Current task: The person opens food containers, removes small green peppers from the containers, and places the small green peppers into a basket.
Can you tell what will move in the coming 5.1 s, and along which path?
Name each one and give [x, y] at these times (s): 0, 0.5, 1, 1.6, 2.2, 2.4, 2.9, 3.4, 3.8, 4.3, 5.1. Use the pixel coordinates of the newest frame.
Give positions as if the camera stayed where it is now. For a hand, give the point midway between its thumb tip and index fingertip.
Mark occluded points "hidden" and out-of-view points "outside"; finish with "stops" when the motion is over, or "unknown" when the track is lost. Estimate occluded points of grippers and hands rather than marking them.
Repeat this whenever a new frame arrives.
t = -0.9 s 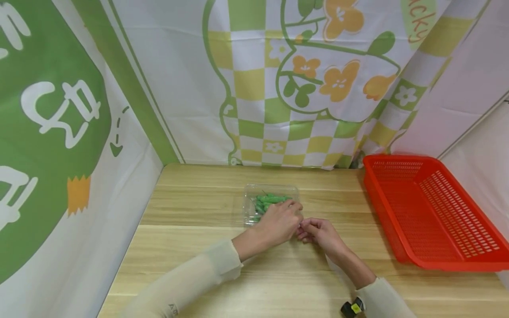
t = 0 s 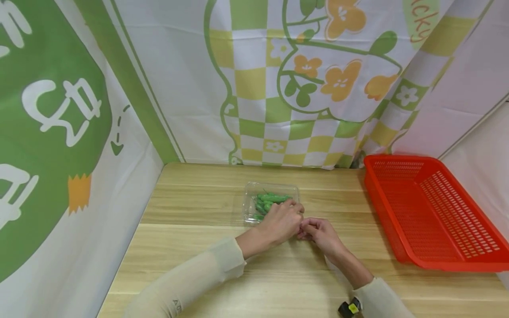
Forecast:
left hand: [291, 218] [292, 217] [294, 212] [293, 216] [292, 217] [288, 213] [268, 203] [247, 201] [233, 199] [231, 216] [240, 222]
right hand: [291, 224] [291, 223] [292, 224] [291, 224] [292, 223] [293, 223] [302, 213] [296, 208] [283, 208] [270, 212] [253, 216]

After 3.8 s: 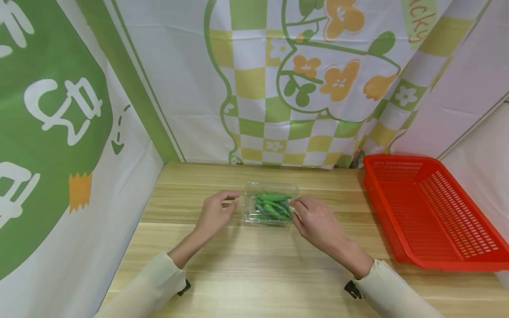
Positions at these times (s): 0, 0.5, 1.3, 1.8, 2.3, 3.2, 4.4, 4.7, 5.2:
left hand: [232, 198] [231, 215] [240, 221] stops
right hand: [283, 208] [269, 211] [252, 215] [247, 219] [243, 218] [242, 215] [241, 213] [240, 214] [244, 209]

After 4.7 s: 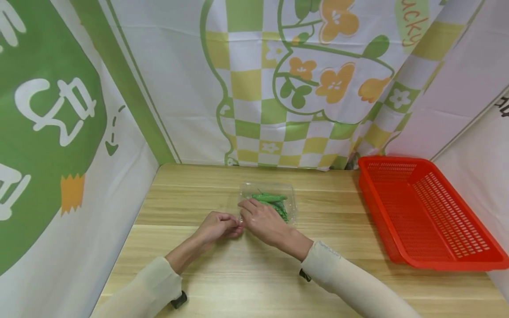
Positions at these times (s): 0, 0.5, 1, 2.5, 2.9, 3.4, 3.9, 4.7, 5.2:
left hand: [233, 222] [233, 221] [234, 221] [234, 223] [234, 225] [236, 228] [237, 230] [236, 236] [237, 238]
right hand: [236, 215] [240, 211] [249, 202] [282, 163] [288, 160] [290, 159] [287, 172] [285, 182] [284, 185]

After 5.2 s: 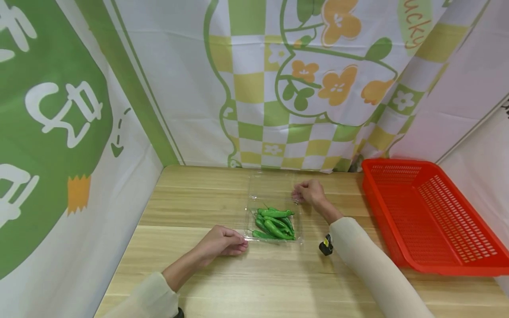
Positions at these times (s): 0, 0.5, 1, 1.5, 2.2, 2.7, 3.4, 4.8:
left hand: [239, 240] [239, 239] [234, 227] [229, 206] [238, 204] [241, 207] stops
right hand: [287, 187] [288, 187] [292, 187] [292, 186] [284, 183] [272, 200] [266, 230] [266, 226]

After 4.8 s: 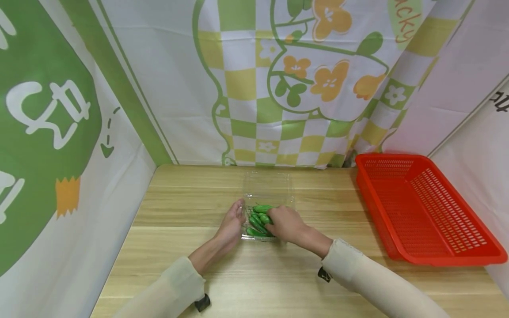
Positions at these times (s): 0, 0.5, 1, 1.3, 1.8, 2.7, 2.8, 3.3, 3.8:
small green pepper: [268, 222] [269, 220] [270, 218] [271, 213] [273, 207] [288, 191] [292, 187] [318, 165] [347, 148]
right hand: [261, 224] [262, 223] [262, 220] [262, 217] [266, 212] [279, 198] [284, 194] [311, 171] [338, 155]

